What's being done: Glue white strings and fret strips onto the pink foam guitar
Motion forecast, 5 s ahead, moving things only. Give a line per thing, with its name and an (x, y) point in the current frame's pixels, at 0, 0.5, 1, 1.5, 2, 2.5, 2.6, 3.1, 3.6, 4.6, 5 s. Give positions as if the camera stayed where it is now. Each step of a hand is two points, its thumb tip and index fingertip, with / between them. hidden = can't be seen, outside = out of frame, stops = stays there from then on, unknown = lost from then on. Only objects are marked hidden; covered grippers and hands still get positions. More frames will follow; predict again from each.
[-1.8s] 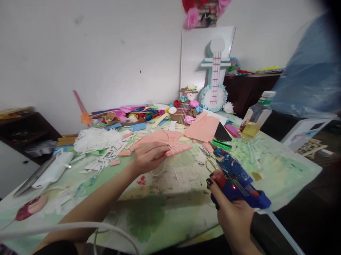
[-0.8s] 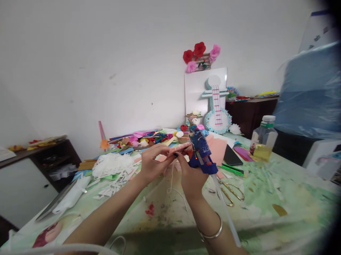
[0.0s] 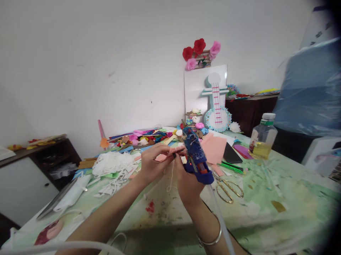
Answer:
blue hot glue gun: (196, 156) (199, 156) (197, 156) (224, 171) (209, 175) (204, 209) (204, 210) (205, 210) (204, 207) (209, 213) (205, 211)
pink foam guitar with white strings: (170, 152) (171, 153) (171, 153) (172, 159) (168, 169) (167, 172) stops
left hand: (174, 154)/(174, 154) (175, 155)/(174, 155) (174, 155)/(173, 155) (171, 165)/(172, 164) (173, 194)/(177, 192) (173, 204)/(176, 205) (173, 204)/(176, 205) (174, 202)/(176, 204) stops
right hand: (177, 153)/(180, 153) (179, 155)/(181, 153) (176, 156)/(179, 154) (199, 170)/(203, 171) (205, 184)/(205, 186) (206, 224)/(203, 213) (206, 225)/(204, 214) (206, 228)/(205, 215) (204, 224)/(202, 212) (210, 232)/(207, 214) (204, 225)/(204, 224)

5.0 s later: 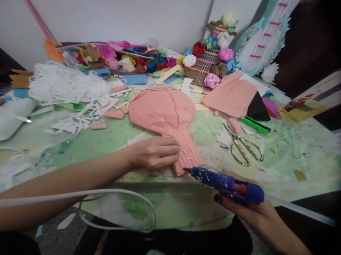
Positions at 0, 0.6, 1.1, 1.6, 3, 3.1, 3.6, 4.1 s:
blue hot glue gun: (229, 186) (248, 185) (320, 157) (303, 148) (283, 146) stops
left hand: (176, 160)/(174, 162) (177, 161)/(174, 162) (177, 159)/(176, 161) (177, 158)/(179, 159) (176, 155)/(174, 154) (176, 154)/(173, 154) (175, 149)/(179, 147) (176, 151)/(178, 154)
right hand: (219, 195)/(216, 192) (229, 195)/(229, 181) (291, 165)/(313, 174) (278, 138)/(277, 135) (183, 153)/(181, 156) (183, 153)/(180, 155) (181, 151)/(181, 155) (179, 150)/(179, 153)

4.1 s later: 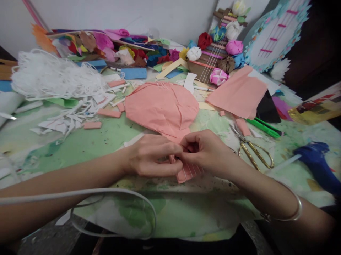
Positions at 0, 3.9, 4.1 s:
blue hot glue gun: (318, 163) (324, 144) (255, 147)
left hand: (179, 159)/(181, 162) (174, 154)/(174, 155) (175, 154)/(174, 155)
right hand: (182, 156)/(182, 160) (314, 151)/(273, 152) (250, 155)/(234, 160)

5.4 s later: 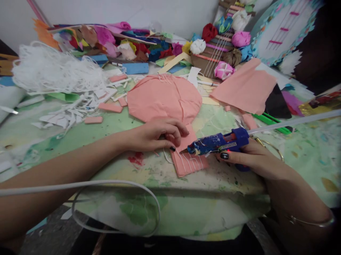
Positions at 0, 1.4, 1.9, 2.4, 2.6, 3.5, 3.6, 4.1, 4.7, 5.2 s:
blue hot glue gun: (220, 143) (220, 144) (222, 145) (227, 145) (227, 144) (238, 136) (241, 135) stops
right hand: (218, 154)/(213, 154) (219, 155)/(214, 159) (221, 156)/(212, 152) (224, 157)/(220, 157) (224, 155)/(219, 156) (235, 149)/(230, 150) (238, 147)/(233, 149) (238, 149)/(235, 153) stops

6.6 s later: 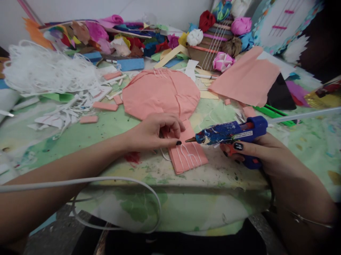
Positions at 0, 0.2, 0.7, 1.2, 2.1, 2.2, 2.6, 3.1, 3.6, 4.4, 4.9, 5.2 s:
blue hot glue gun: (234, 133) (234, 133) (231, 135) (234, 135) (231, 137) (230, 137) (227, 140) (225, 140) (225, 138) (226, 139) (228, 141) (229, 141)
left hand: (178, 143)/(178, 139) (176, 143)/(177, 139) (177, 143)/(178, 143) (179, 141)/(183, 143) (181, 141)/(179, 146) stops
right hand: (232, 146)/(228, 148) (232, 145)/(228, 149) (229, 147)/(229, 153) (232, 148)/(230, 152) (229, 148)/(227, 154) (228, 149)/(225, 153) (226, 152)/(222, 156) (225, 152)/(229, 161) (225, 151)/(228, 162) (225, 151)/(235, 163) (226, 154)/(225, 158) (228, 154)/(227, 160)

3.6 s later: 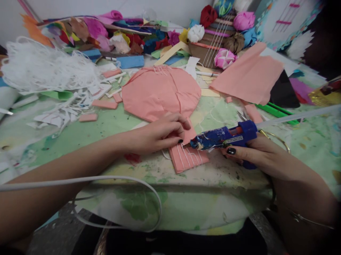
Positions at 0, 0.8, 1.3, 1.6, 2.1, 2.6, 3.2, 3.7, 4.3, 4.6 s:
blue hot glue gun: (227, 137) (227, 138) (229, 140) (231, 139) (232, 137) (232, 137) (236, 136) (237, 136) (238, 135) (240, 134)
left hand: (180, 140)/(181, 145) (180, 140)/(180, 144) (180, 140)/(180, 144) (180, 140)/(179, 144) (179, 140)/(180, 144) (176, 139)/(185, 137) (184, 137)/(186, 136) (184, 140)/(187, 137) (182, 137)/(185, 140) (181, 141)/(183, 144)
right hand: (226, 149)/(229, 161) (227, 150)/(236, 161) (228, 152)/(226, 157) (229, 153)/(229, 158) (230, 150)/(234, 161) (230, 150)/(233, 160) (233, 150)/(232, 156) (234, 149)/(236, 157) (237, 148)/(244, 162) (238, 148)/(239, 158)

